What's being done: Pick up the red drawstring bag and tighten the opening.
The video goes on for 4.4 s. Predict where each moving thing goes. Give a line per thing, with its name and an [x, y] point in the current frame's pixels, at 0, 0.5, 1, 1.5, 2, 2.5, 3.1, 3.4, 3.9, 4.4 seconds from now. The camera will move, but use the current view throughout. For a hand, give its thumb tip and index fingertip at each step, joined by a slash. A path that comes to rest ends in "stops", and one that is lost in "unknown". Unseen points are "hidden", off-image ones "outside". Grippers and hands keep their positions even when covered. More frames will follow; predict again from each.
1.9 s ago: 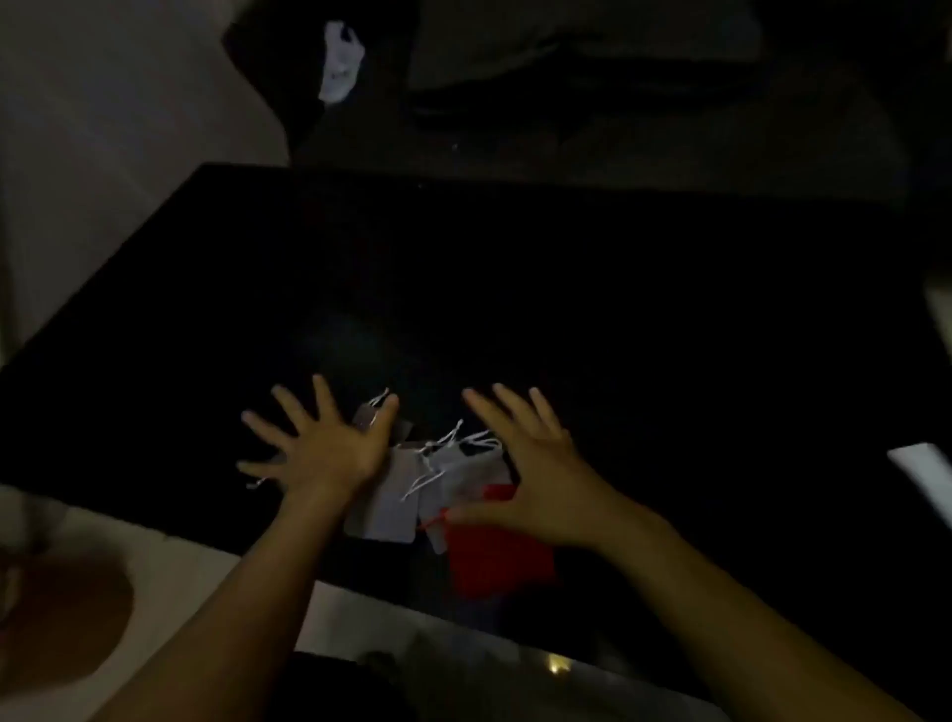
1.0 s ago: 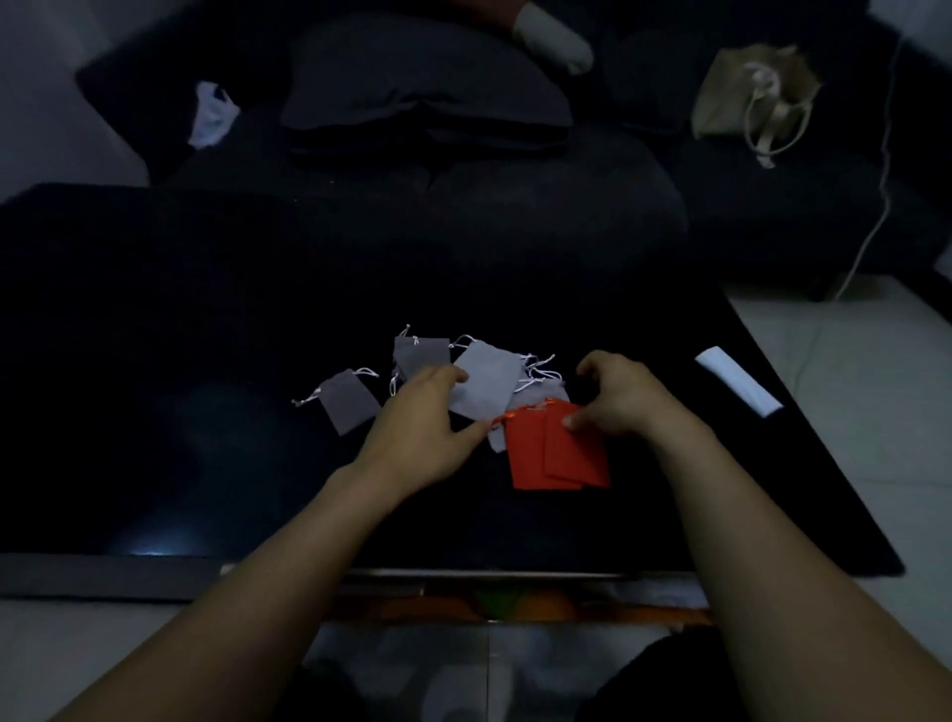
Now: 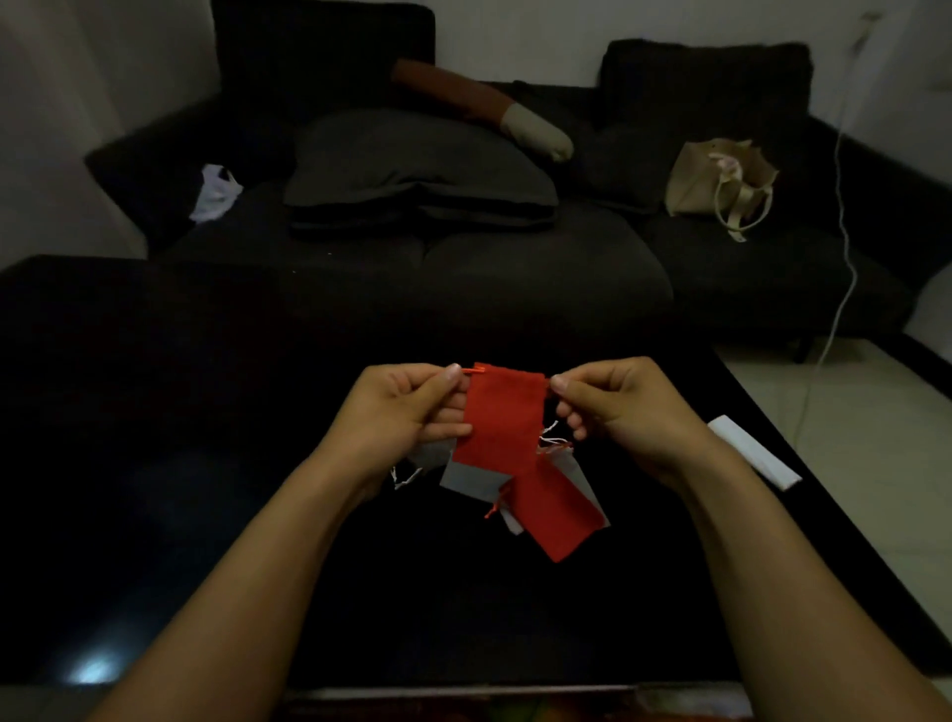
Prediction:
red drawstring pouch: [501, 420] [514, 341] [483, 428] [481, 472] [478, 496] [468, 462] [498, 469] [458, 459] [472, 472] [479, 441]
left hand: [458, 369]/[477, 389] [425, 313]/[436, 337] [478, 353]/[472, 315] [496, 372]/[500, 421] [508, 395]/[524, 431] [494, 407]/[504, 399] [478, 425]/[479, 401] [463, 385]/[470, 358] [479, 397]/[483, 380] [471, 415]/[479, 398]
right hand: [553, 383]/[546, 397] [592, 319]/[604, 342] [508, 357]/[494, 332] [508, 356]/[495, 363] [508, 386]/[499, 395] [488, 432]/[483, 428] [478, 420]/[498, 428] [475, 396]/[470, 404] [485, 407]/[473, 408] [512, 405]/[505, 425]

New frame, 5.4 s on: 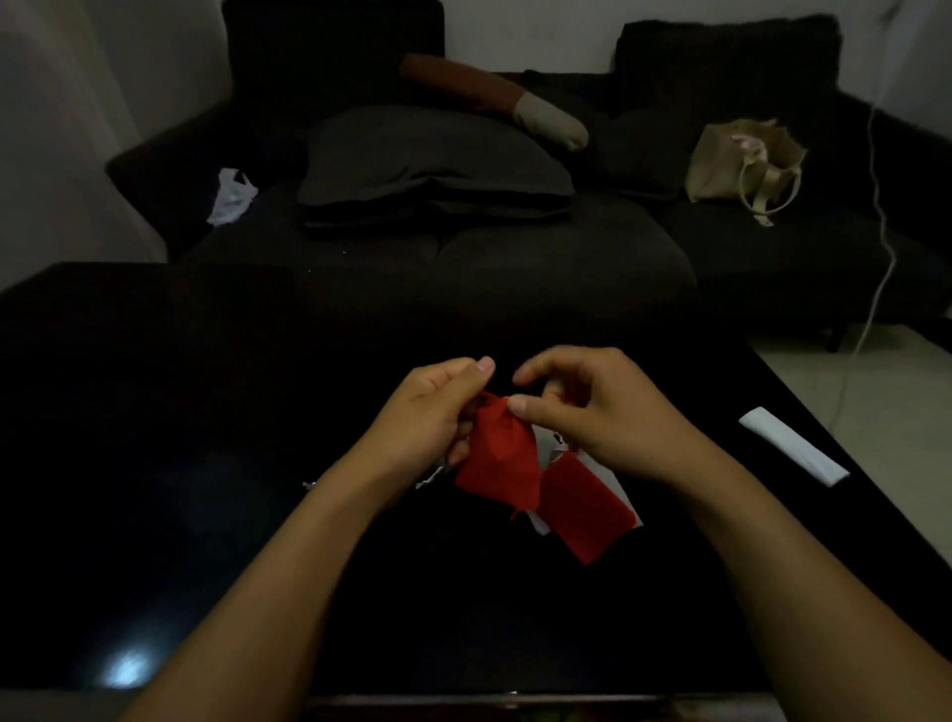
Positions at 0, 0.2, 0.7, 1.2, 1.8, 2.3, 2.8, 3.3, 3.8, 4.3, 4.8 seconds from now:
red drawstring pouch: [500, 457] [507, 432] [499, 450] [507, 504] [482, 484] [505, 475] [522, 495] [514, 477] [525, 457] [541, 466] [526, 474]
left hand: [492, 361]/[482, 401] [512, 390]/[501, 423] [495, 387]/[510, 387] [500, 433]/[510, 431] [503, 413]/[515, 407] [499, 403]/[502, 370] [515, 426]/[529, 372] [512, 400]/[529, 379] [511, 382]/[521, 368] [513, 390]/[521, 374] [521, 418]/[533, 394]
right hand: [513, 404]/[514, 393] [521, 407]/[528, 424] [523, 405]/[515, 408] [501, 433]/[491, 420] [514, 410]/[514, 412] [535, 409]/[519, 385] [519, 404]/[516, 393] [525, 401]/[524, 403] [514, 392]/[507, 394] [526, 390]/[510, 404] [515, 390]/[522, 411]

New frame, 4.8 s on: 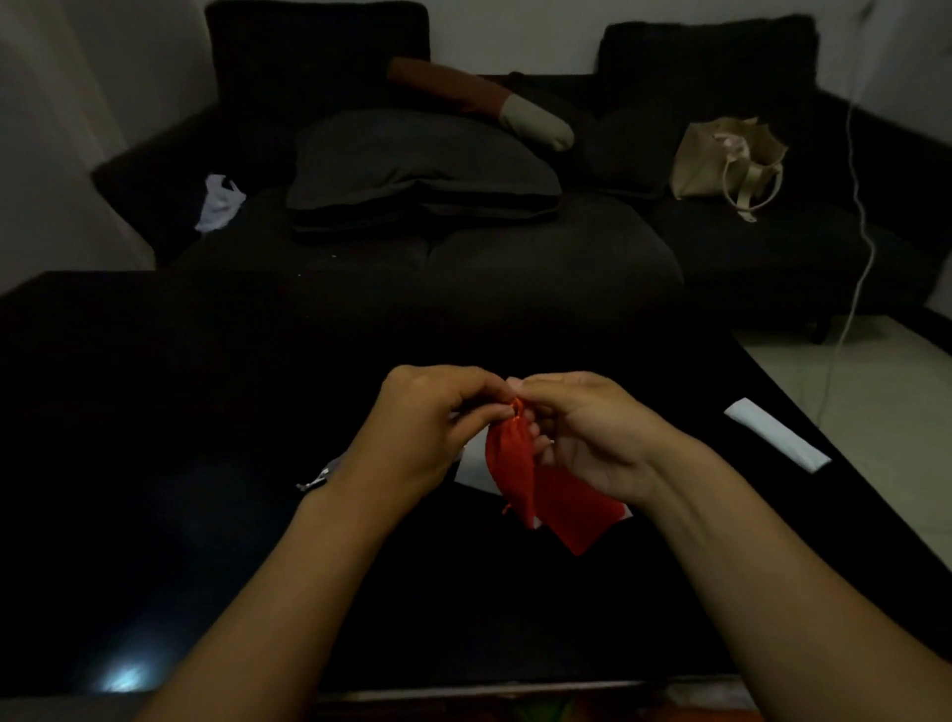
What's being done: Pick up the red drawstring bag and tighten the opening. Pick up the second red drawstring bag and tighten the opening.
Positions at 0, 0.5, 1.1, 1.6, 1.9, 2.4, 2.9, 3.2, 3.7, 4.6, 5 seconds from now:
red drawstring pouch: [510, 463] [490, 416] [501, 422] [443, 435] [389, 447] [275, 496] [171, 542] stops
red drawstring pouch: [579, 509] [579, 509] [579, 509] [579, 509] [579, 509] [562, 507] [544, 445] [530, 438] [519, 314] [499, 421] [487, 486]
left hand: [509, 412]/[520, 388] [464, 359]/[478, 370] [473, 349]/[492, 356] [434, 368]/[445, 385] [409, 377]/[398, 398] [262, 491]/[240, 420] [527, 401]/[537, 409] [496, 367]/[509, 419] [422, 336]/[458, 357] [434, 325]/[466, 349] [467, 360]/[523, 380]
right hand: [502, 385]/[509, 406] [510, 355]/[506, 370] [506, 355]/[497, 380] [479, 364]/[475, 390] [415, 378]/[403, 404] [561, 493]/[523, 470] [551, 406]/[543, 383] [563, 383]/[567, 417] [587, 324]/[609, 356] [540, 356]/[529, 354] [532, 354]/[512, 363]

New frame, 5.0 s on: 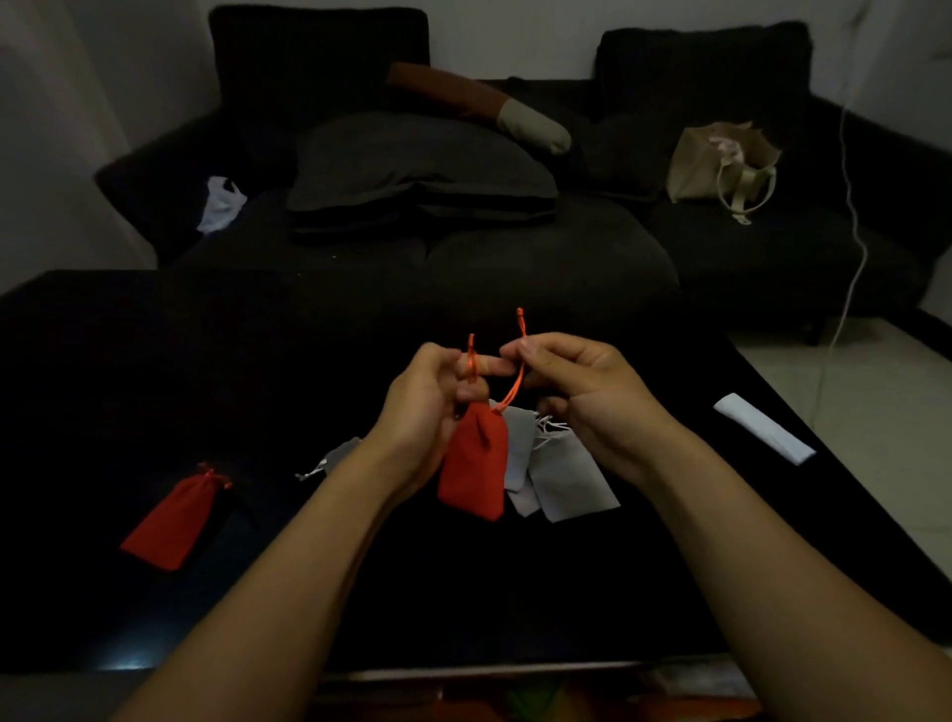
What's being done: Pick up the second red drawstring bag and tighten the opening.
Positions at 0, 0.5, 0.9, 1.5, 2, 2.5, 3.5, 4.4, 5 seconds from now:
red drawstring pouch: [474, 463] [523, 495] [542, 453] [485, 416] [511, 465] [528, 477] [501, 419] [483, 435] [473, 440]
left hand: [460, 351]/[514, 371] [533, 417]/[541, 419] [496, 371]/[523, 402] [488, 379]/[489, 364] [489, 386]/[495, 378] [497, 428]/[498, 408] [465, 351]/[469, 375] [488, 372]/[493, 402] [481, 378]/[503, 380]
right hand: [522, 345]/[503, 353] [500, 372]/[490, 372] [521, 369]/[512, 358] [500, 396]/[497, 366] [494, 403]/[495, 412] [500, 434]/[516, 426] [534, 329]/[547, 352] [501, 390]/[503, 403] [505, 397]/[508, 408]

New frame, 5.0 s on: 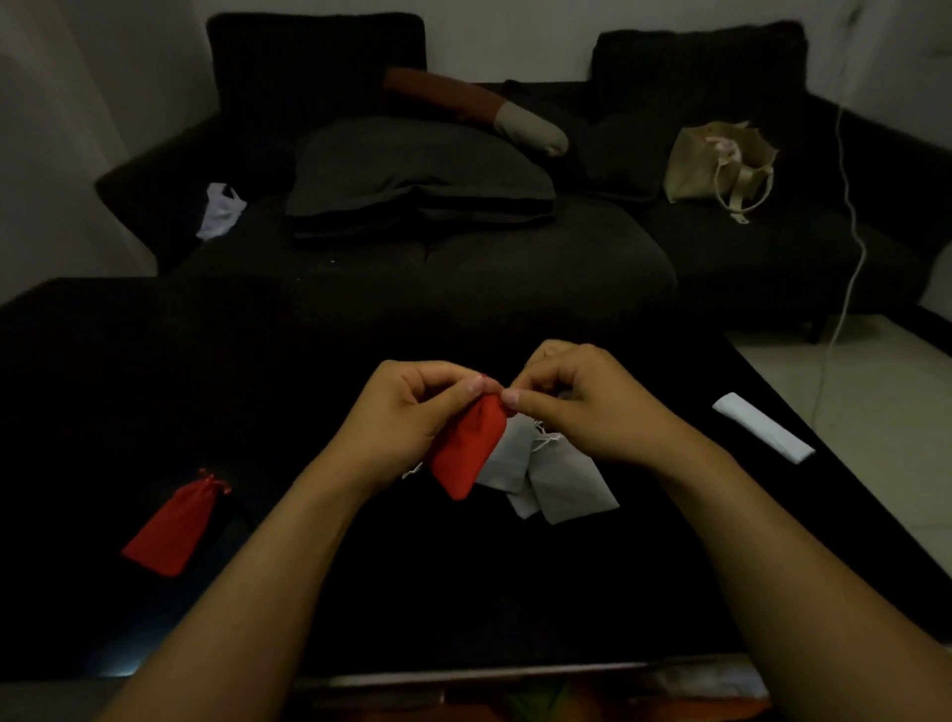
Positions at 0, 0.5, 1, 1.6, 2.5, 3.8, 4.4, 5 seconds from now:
red drawstring pouch: [467, 444] [459, 464] [467, 488] [448, 451] [480, 475] [480, 445] [481, 436] [490, 446]
left hand: [478, 381]/[499, 383] [485, 401]/[505, 412] [488, 427]/[505, 436] [478, 379]/[489, 378] [495, 407]/[499, 362] [485, 367]/[489, 353] [480, 366]/[485, 348] [491, 377]/[493, 359]
right hand: [502, 399]/[505, 411] [493, 411]/[490, 397] [493, 430]/[490, 430] [497, 373]/[501, 381] [507, 393]/[504, 387] [500, 379]/[480, 385] [497, 377]/[478, 384] [495, 368]/[490, 389]

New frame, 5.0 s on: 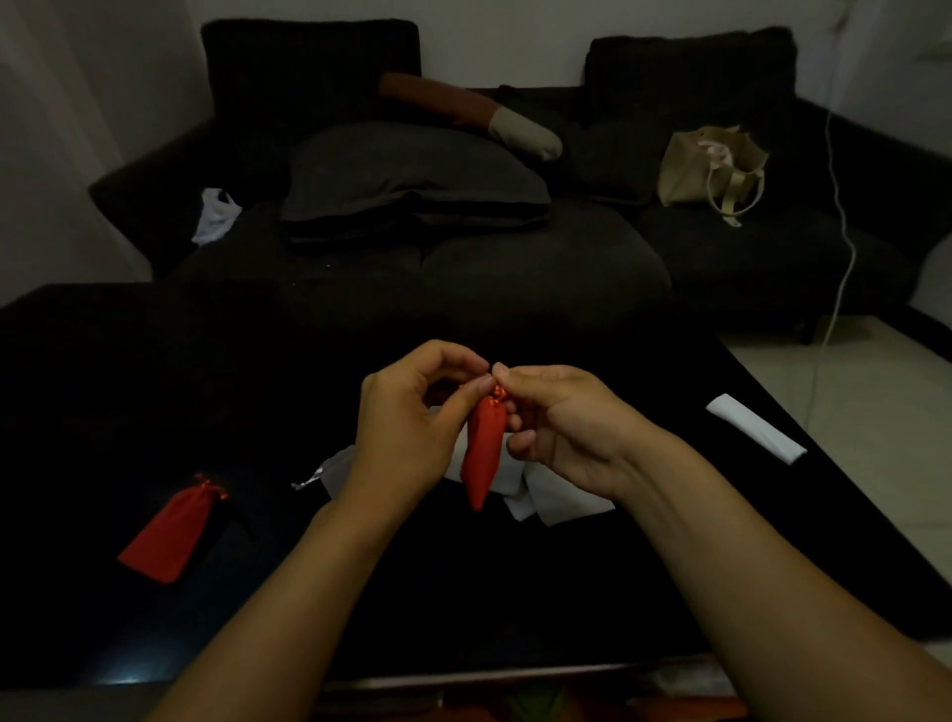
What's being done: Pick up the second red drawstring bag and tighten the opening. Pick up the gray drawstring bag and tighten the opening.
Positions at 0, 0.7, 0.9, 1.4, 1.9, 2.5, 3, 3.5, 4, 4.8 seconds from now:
red drawstring pouch: [483, 448] [492, 455] [483, 441] [486, 441] [449, 423] [218, 468] [233, 518] stops
small dark gray drawstring pouch: [338, 472] [338, 472] [338, 472] [338, 472] [332, 478] [327, 484] [356, 509] [351, 460] [326, 313] [481, 374]
left hand: [487, 380]/[489, 363] [490, 390]/[498, 386] [475, 388]/[481, 396] [475, 383]/[485, 376] [433, 365]/[444, 366] [234, 478]/[209, 435] [347, 520]/[338, 486] [334, 442]/[338, 449] [312, 333]/[318, 353] [437, 326]/[443, 351]
right hand: [490, 371]/[485, 393] [487, 377]/[482, 388] [494, 375]/[494, 389] [502, 361]/[496, 386] [484, 352]/[472, 376] [330, 514]/[325, 473] [385, 498]/[381, 479] [394, 437]/[388, 429] [442, 320]/[448, 344] [539, 320]/[538, 346]

